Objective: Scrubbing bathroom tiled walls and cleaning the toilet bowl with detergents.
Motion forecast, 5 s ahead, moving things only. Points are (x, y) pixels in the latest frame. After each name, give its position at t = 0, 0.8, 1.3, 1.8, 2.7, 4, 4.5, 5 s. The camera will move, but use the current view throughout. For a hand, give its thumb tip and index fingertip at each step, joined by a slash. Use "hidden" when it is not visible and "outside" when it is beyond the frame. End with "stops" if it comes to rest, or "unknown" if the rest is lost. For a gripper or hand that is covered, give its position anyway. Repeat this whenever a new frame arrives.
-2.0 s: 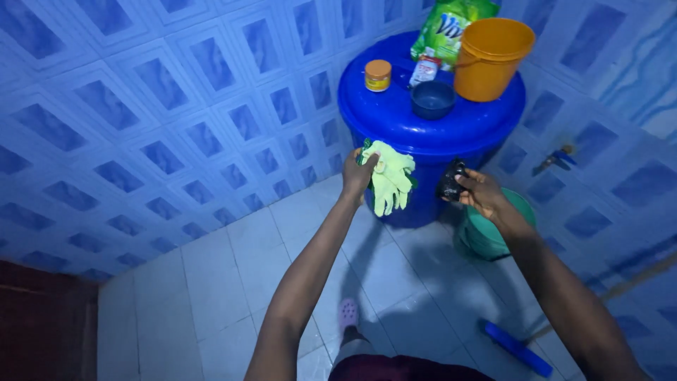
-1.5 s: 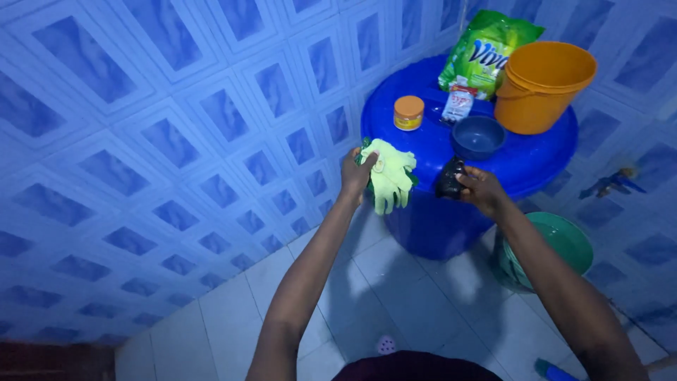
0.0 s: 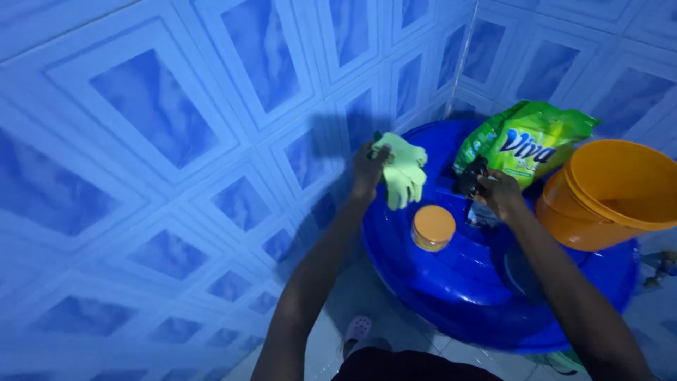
light green gloves: (402, 169) (400, 164) (390, 156) (393, 155) (393, 155) hidden hidden hidden
black scrubber: (472, 178) (459, 187) (433, 183) (408, 205) (389, 195) hidden hidden hidden
left hand: (388, 147)/(382, 143) (393, 159)/(392, 158) (387, 164)/(380, 152) (397, 175)/(401, 168) (507, 226)/(523, 210) outside outside outside
right hand: (481, 176)/(479, 170) (473, 194)/(475, 187) (443, 196)/(441, 176) (418, 212)/(416, 205) (549, 262)/(553, 258) outside outside outside

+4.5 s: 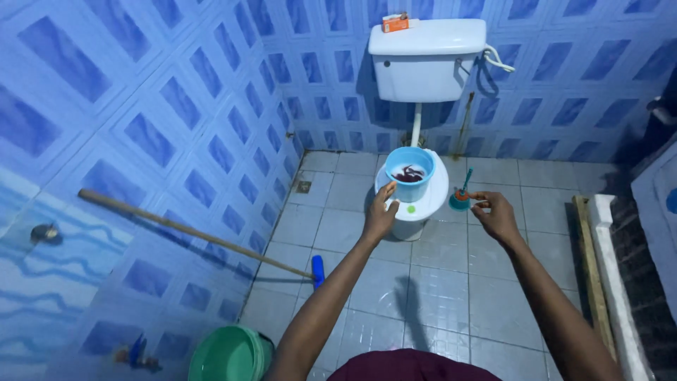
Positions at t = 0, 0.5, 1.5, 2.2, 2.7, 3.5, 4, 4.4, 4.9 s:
orange and white soap box: (396, 23) (396, 23) (396, 23) (396, 23) (396, 23) (405, 28) (409, 24) (404, 33) (411, 38)
left hand: (398, 203)/(394, 183) (400, 173)/(396, 158) (403, 100)/(397, 94) (374, 55)/(369, 53) (377, 27)/(380, 36) (387, 29)/(396, 39) (387, 35)/(398, 48) (388, 44)/(397, 54) (408, 62)/(401, 53)
right hand: (471, 208)/(473, 196) (464, 187)/(466, 176) (464, 116)/(463, 109) (422, 67)/(426, 58) (408, 42)/(416, 34) (415, 32)/(415, 32) (414, 27)/(416, 24) (409, 35)/(411, 31) (421, 39)/(421, 36)

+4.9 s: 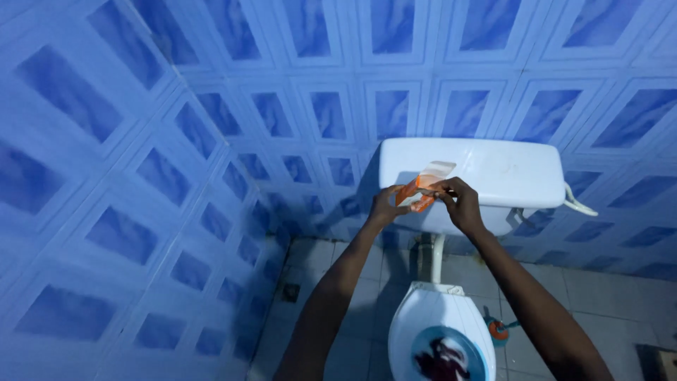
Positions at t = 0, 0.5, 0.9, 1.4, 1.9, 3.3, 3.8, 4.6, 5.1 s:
orange and white soap box: (422, 189) (426, 203) (420, 218) (330, 301) outside hidden hidden hidden hidden
left hand: (414, 207)/(404, 185) (419, 215)/(414, 208) (413, 229)/(409, 225) (336, 315)/(326, 301) outside unknown
right hand: (438, 192)/(438, 186) (451, 210)/(454, 188) (435, 233)/(428, 217) (355, 304)/(346, 285) outside outside unknown

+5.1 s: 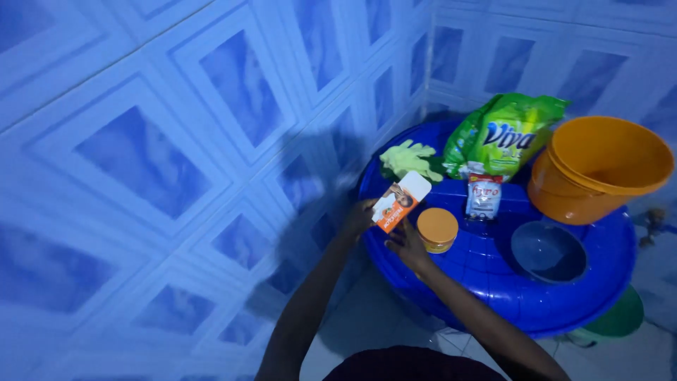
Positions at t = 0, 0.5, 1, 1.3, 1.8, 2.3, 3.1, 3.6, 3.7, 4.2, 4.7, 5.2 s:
orange and white soap box: (398, 204) (406, 213) (409, 247) (409, 247) (409, 247) (409, 247) hidden hidden hidden hidden hidden hidden
left hand: (376, 211)/(383, 200) (382, 214)/(390, 206) (401, 206)/(399, 192) (476, 232)/(473, 212) (656, 342)/(663, 318) outside outside unknown
right hand: (388, 244)/(401, 213) (389, 254)/(395, 230) (443, 260)/(439, 244) (516, 297)/(515, 276) outside outside outside unknown

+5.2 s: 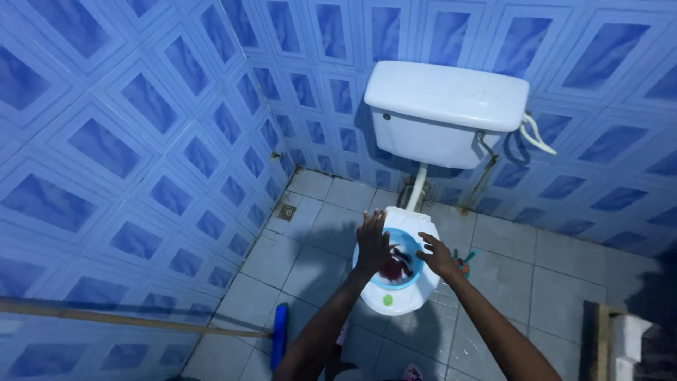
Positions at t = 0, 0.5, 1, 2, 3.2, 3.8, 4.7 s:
maroon cloth: (396, 265) (404, 265) (398, 277) (396, 271) (478, 152) outside outside
left hand: (390, 233)/(384, 212) (396, 228)/(399, 206) (386, 223)/(392, 203) (381, 204)/(385, 183) (381, 141)/(387, 118) (415, 23)/outside outside
right hand: (415, 253)/(419, 233) (394, 273)/(395, 250) (387, 276)/(391, 274) (392, 267)/(403, 267) (481, 157)/(497, 135) outside outside

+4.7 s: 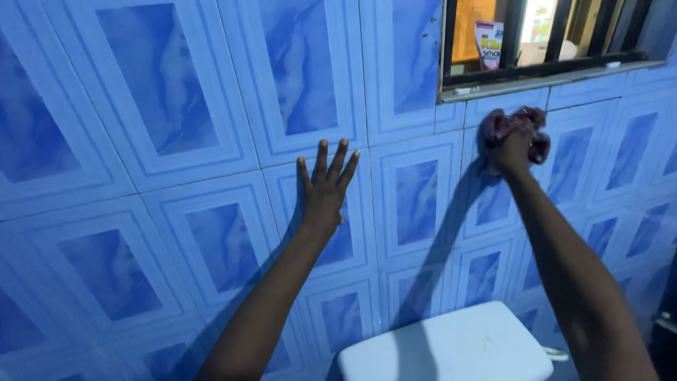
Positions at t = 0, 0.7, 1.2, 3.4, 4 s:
maroon cloth: (514, 134) (436, 110) (364, 211) hidden (339, 261)
left hand: (341, 220)/(357, 152) (338, 209)/(342, 130) (341, 228)/(305, 155) (321, 236)/(291, 170) (298, 233)/(306, 196)
right hand: (490, 138)/(508, 116) (429, 137)/(421, 118) (375, 233)/(362, 223) unknown

